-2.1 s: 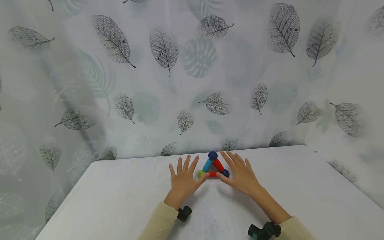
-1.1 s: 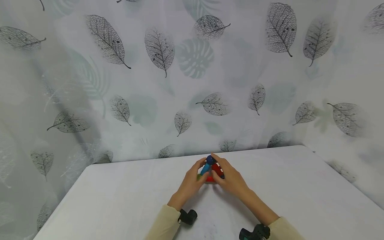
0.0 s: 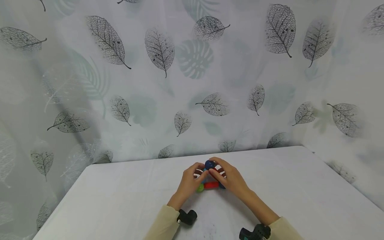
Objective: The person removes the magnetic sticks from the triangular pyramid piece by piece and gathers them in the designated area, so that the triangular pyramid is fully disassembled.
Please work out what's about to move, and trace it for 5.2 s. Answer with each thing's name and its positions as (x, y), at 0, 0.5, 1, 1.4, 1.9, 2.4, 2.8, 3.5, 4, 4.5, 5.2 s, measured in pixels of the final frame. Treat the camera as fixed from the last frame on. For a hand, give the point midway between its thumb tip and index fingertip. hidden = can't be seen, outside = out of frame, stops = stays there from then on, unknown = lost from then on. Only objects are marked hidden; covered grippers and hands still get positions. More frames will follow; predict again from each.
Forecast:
dark blue magnetic ball: (209, 165) (210, 165) (210, 165) (210, 165) (210, 166) (209, 166) (211, 166) (213, 162) (220, 160) (227, 162) (228, 166)
yellow-green magnetic stick: hidden hidden hidden hidden hidden hidden hidden (209, 168) (213, 165) (217, 164) (217, 166)
left hand: (209, 170) (200, 166) (194, 168) (192, 172) (193, 174) (204, 178) (207, 182) (206, 182) (205, 181) (201, 179) (197, 176)
right hand: (211, 167) (211, 167) (212, 167) (211, 167) (212, 168) (212, 168) (212, 167) (216, 164) (221, 160) (229, 161) (231, 165)

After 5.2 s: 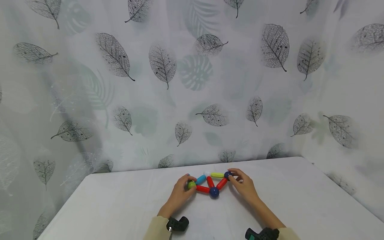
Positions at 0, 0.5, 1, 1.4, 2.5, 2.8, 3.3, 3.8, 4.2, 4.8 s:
magnetic stick-and-ball pyramid: (209, 184) (210, 184) (209, 184) (205, 186) (194, 186) stops
dark blue magnetic ball: (228, 175) (229, 178) (228, 180) (224, 181) (214, 189) stops
yellow-green magnetic stick: (217, 175) (218, 176) (218, 177) (213, 179) (206, 183) stops
red magnetic stick: (222, 183) (223, 185) (221, 186) (215, 188) (203, 193) (204, 193) (204, 194) (203, 196) stops
white magnetic ball: (207, 174) (208, 174) (208, 174) (203, 175) (197, 178) (197, 178) (197, 179) (197, 178) hidden hidden
left hand: (197, 185) (196, 184) (195, 181) (200, 181) (209, 193) (209, 193) (208, 194) (210, 196) (208, 189) (211, 186)
right hand: (231, 174) (231, 177) (230, 179) (225, 181) (214, 190) stops

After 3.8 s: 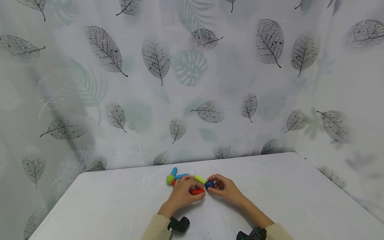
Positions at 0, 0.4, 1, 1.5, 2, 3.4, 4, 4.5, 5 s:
magnetic stick-and-ball pyramid: (188, 183) (188, 184) (188, 184) (188, 184) (187, 184) (184, 184) (182, 188) (177, 194) (179, 195)
dark blue magnetic ball: (209, 185) (209, 187) (209, 186) (210, 187) (210, 186) (215, 177) stops
yellow-green magnetic stick: (200, 179) (202, 181) (202, 181) (200, 181) (201, 181) (200, 177) (197, 182) (193, 186) (196, 186)
red magnetic stick: (197, 192) (199, 194) (199, 194) (200, 192) (201, 192) (199, 193) (194, 196) (192, 203) (193, 204)
white magnetic ball: (191, 175) hidden hidden hidden hidden hidden (188, 179) (183, 183) (184, 183)
left hand: (205, 192) (202, 185) (205, 183) (201, 180) (203, 184) (201, 182) (195, 181) (188, 184) (190, 184)
right hand: (209, 186) (209, 186) (209, 185) (210, 186) (211, 186) (214, 177) (217, 178) (218, 177) (219, 174)

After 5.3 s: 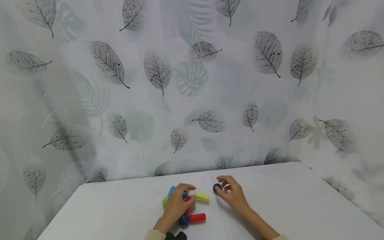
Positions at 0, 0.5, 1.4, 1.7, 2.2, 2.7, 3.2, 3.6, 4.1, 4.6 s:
yellow-green magnetic stick: (202, 197) (206, 199) (210, 203) (213, 202) (221, 191) (231, 185) (234, 187) stops
red magnetic stick: (197, 217) (198, 221) (198, 222) (196, 221) (196, 221) (197, 222) (196, 222) (196, 222) (196, 222) (197, 227)
white magnetic ball: (191, 193) (195, 195) (195, 197) (193, 196) (194, 196) (194, 196) (194, 196) (194, 196) (194, 196) (196, 202)
right hand: (218, 185) (208, 199) (210, 203) (213, 204) (222, 192) (231, 185) (234, 187) (233, 189) (234, 188) (235, 185)

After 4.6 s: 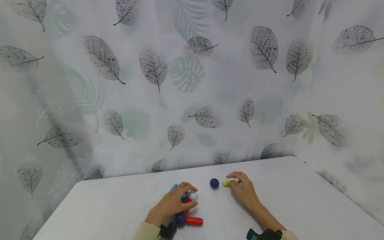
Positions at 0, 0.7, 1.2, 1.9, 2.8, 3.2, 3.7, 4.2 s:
magnetic stick-and-ball pyramid: (184, 207) (185, 202) (188, 201) (194, 201) stops
red magnetic stick: (194, 221) (200, 210) (203, 208) (210, 206) (211, 209) (212, 208) (214, 207) (218, 203)
white magnetic ball: (193, 197) (190, 190) (193, 189) (198, 188) stops
left hand: (199, 197) (196, 207) (196, 213) (203, 212) stops
right hand: (231, 180) (230, 181) (227, 182) (213, 204) (212, 209) (212, 208) (215, 208) (218, 203)

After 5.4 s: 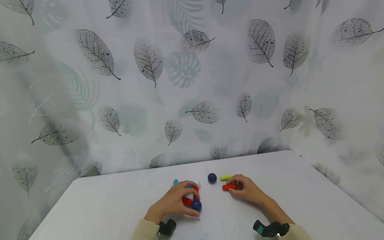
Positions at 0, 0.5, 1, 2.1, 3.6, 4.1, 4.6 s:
magnetic stick-and-ball pyramid: (190, 195) (189, 196) (188, 197) (191, 208) (189, 209) stops
white magnetic ball: (197, 185) (195, 186) (195, 186) (203, 200) stops
left hand: (201, 207) (197, 191) (191, 190) (198, 200) (197, 199) (201, 208) (201, 210)
right hand: (230, 187) (229, 187) (230, 184) (217, 193) (206, 204) stops

